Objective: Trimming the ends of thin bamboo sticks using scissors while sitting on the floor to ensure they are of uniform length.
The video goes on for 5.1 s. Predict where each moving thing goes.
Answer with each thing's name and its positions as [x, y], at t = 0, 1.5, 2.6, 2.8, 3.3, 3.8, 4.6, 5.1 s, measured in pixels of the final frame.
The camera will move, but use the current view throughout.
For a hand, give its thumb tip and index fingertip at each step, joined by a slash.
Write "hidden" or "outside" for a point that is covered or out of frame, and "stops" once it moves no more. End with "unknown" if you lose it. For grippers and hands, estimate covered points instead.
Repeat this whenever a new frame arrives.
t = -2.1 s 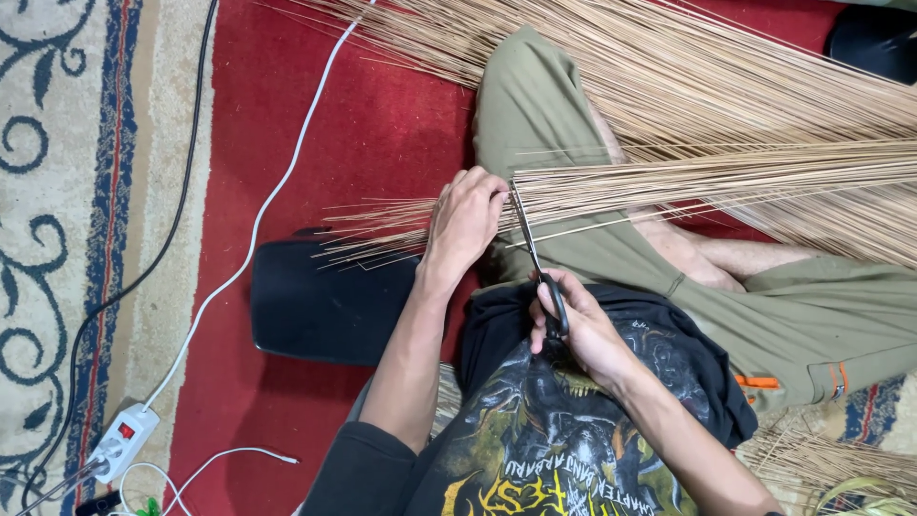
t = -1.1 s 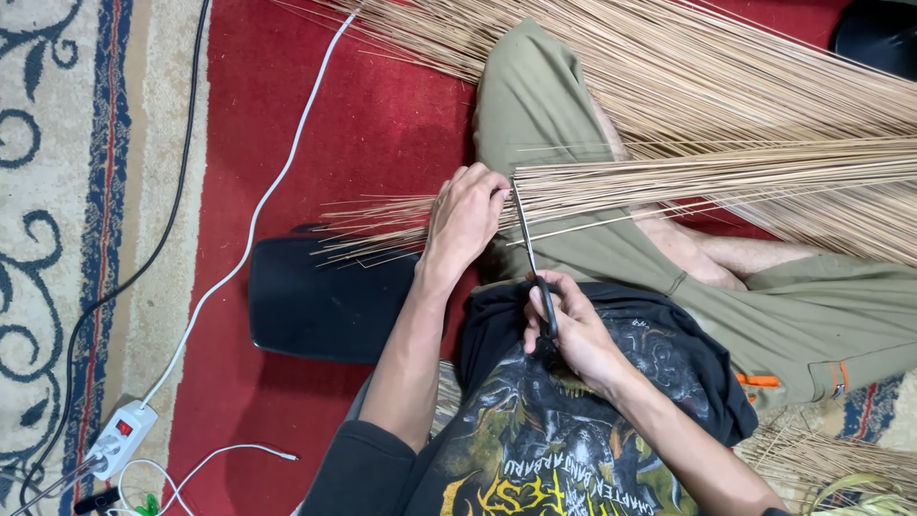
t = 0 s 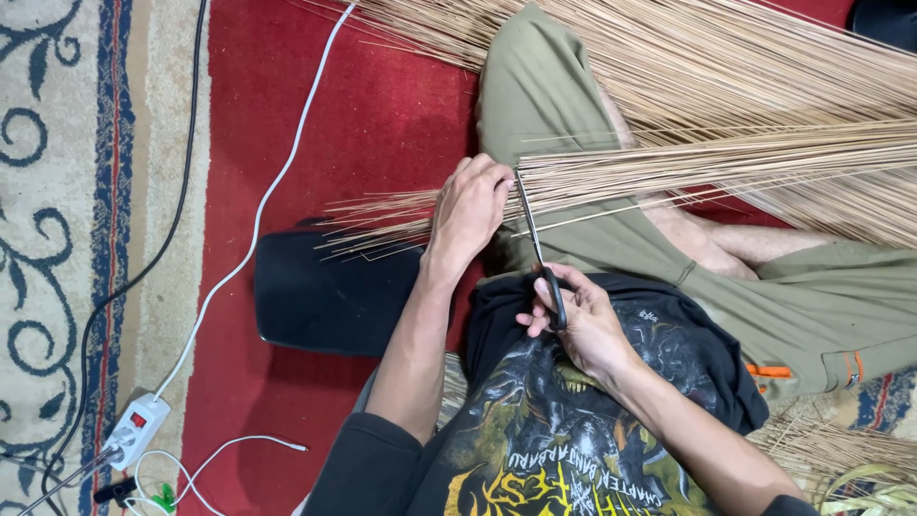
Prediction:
left hand: [509, 183]/[511, 184] [502, 183]/[508, 185] [513, 174]/[514, 166] stops
right hand: [538, 283]/[534, 267] [532, 271]/[525, 257] [532, 265]/[522, 259] stops

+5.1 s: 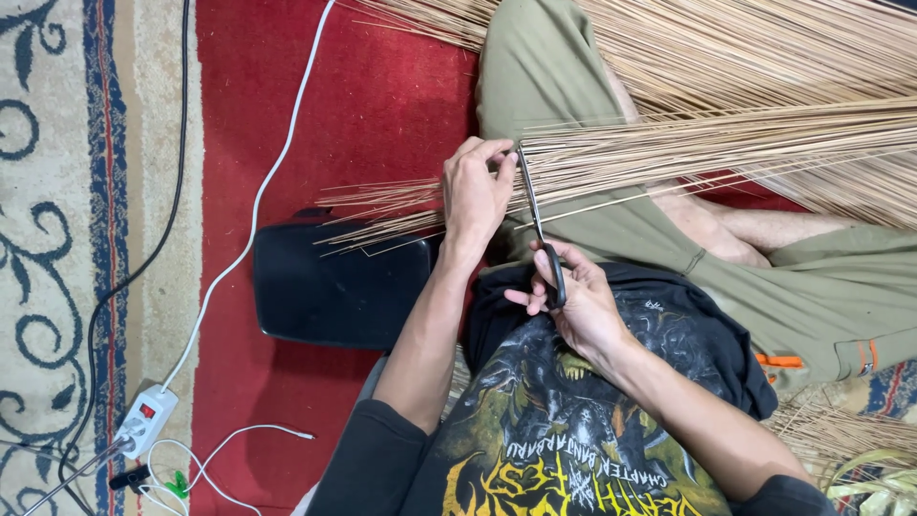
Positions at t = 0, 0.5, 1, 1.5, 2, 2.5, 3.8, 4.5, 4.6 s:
black-handled scissors: [540, 234] [541, 230] [541, 233] [542, 235] [541, 238] [545, 235] [542, 220] [542, 209] [543, 210]
left hand: [513, 158]/[514, 146] [551, 191]/[520, 164] [540, 164]/[521, 158] [536, 165]/[523, 161] [542, 168]/[529, 165] [518, 153]/[517, 144] [520, 165]/[523, 156] [523, 167]/[520, 150] [532, 161]/[515, 145]
right hand: [538, 253]/[530, 244] [537, 251]/[528, 242] [534, 254]/[528, 247] [536, 257]/[531, 250] [535, 262]/[530, 251] [538, 257]/[530, 248] [538, 238]/[530, 229] stops

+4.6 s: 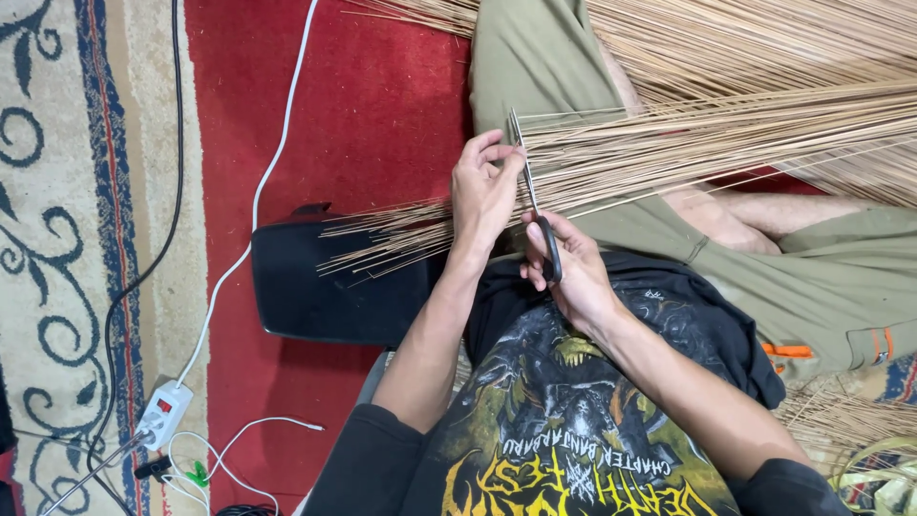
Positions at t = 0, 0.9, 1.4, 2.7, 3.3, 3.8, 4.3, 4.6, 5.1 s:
black-handled scissors: [534, 204] [530, 208] [534, 217] [766, 173] outside outside outside [853, 152] [864, 171]
thin bamboo offcut: hidden hidden hidden [694, 199] [807, 203] [874, 217] [810, 182] hidden hidden
left hand: [522, 152]/[506, 136] [538, 152]/[519, 147] [484, 113]/[507, 127] [703, 205]/[714, 201] [752, 182]/[764, 181] [752, 201]/[763, 182] [693, 251]/[724, 209] [696, 238]/[688, 231] [698, 209]/[708, 201]
right hand: [532, 226]/[522, 215] [524, 233]/[517, 224] [530, 249]/[520, 231] [708, 199]/[750, 167] outside outside [878, 204]/[915, 187] [809, 175]/[837, 159] [823, 183]/[854, 174]

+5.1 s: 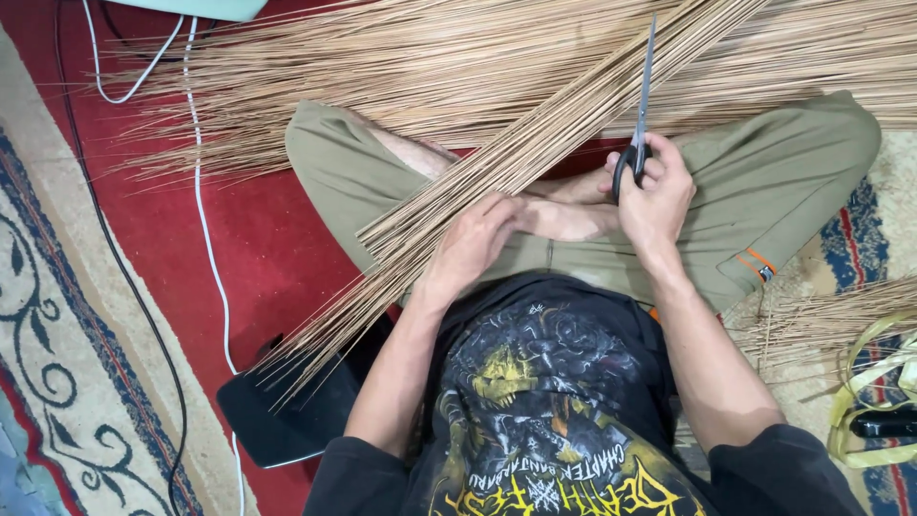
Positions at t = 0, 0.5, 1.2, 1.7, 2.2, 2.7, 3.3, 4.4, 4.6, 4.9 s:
black-handled scissors: [640, 130] [618, 147] [574, 166] [452, 235] [403, 308] [397, 334] [389, 324] [394, 315] stops
left hand: [521, 228]/[524, 219] [503, 243]/[494, 268] [395, 243]/[404, 263] [344, 284]/[338, 272] [358, 281]/[357, 269] [353, 276]/[360, 268] stops
right hand: [613, 156]/[636, 134] [593, 177]/[614, 154] [548, 192]/[567, 167] [443, 263]/[447, 235] [407, 336]/[404, 314] [396, 362]/[404, 347] [385, 351]/[400, 340] [389, 337]/[401, 327] stops

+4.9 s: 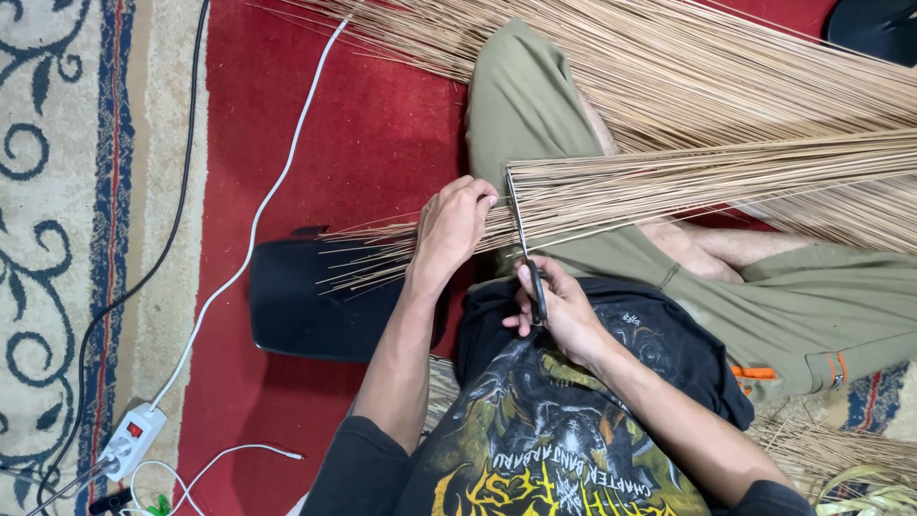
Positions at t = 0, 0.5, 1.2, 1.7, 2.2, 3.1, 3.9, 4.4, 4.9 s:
black-handled scissors: [524, 251] [525, 249] [526, 249] [526, 250] [525, 250] [587, 224] [726, 217] [916, 248] outside
thin bamboo offcut: hidden hidden hidden hidden hidden [434, 209] [621, 228] [778, 239] [866, 259]
left hand: [492, 199]/[497, 201] [494, 199]/[498, 200] [492, 200]/[498, 202] [490, 199]/[498, 200] [489, 200]/[495, 202] [529, 211]/[531, 209] [628, 233]/[633, 231] [666, 208]/[663, 207] [740, 225]/[732, 224]
right hand: [520, 267]/[513, 269] [520, 267]/[514, 268] [520, 270]/[516, 268] [518, 273]/[515, 269] [516, 272]/[515, 269] [560, 256]/[578, 231] [680, 244]/[710, 218] [859, 251]/[902, 247] outside

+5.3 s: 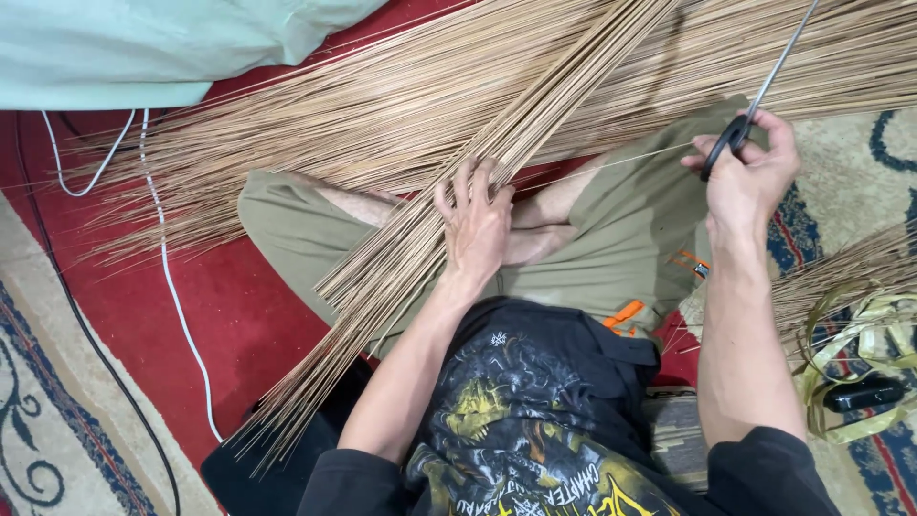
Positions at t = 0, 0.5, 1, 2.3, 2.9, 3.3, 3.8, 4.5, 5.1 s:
black-handled scissors: [754, 107] [618, 129] [591, 132] [620, 140] [593, 133] [585, 134] [574, 143] [617, 155] [620, 172]
bundle of thin bamboo sticks: [467, 182] [467, 182] [467, 179] [465, 144] [460, 134] [458, 137] [467, 148] [487, 162] [486, 172]
thin bamboo offcut: [619, 161] [545, 175] hidden hidden hidden hidden hidden hidden hidden
left hand: [503, 213]/[507, 208] [445, 224]/[435, 212] [386, 250]/[368, 238] [418, 218]/[410, 188] [408, 208]/[403, 176] [406, 211]/[402, 180] [418, 220]/[414, 190] [432, 240]/[428, 205] [442, 258]/[440, 228]
right hand: [702, 138]/[744, 118] [589, 158]/[610, 134] [561, 160]/[586, 139] [578, 160]/[608, 146] [559, 162]/[585, 140] [557, 166]/[578, 143] [550, 174]/[568, 152] [583, 169]/[613, 157] [596, 186]/[613, 173]

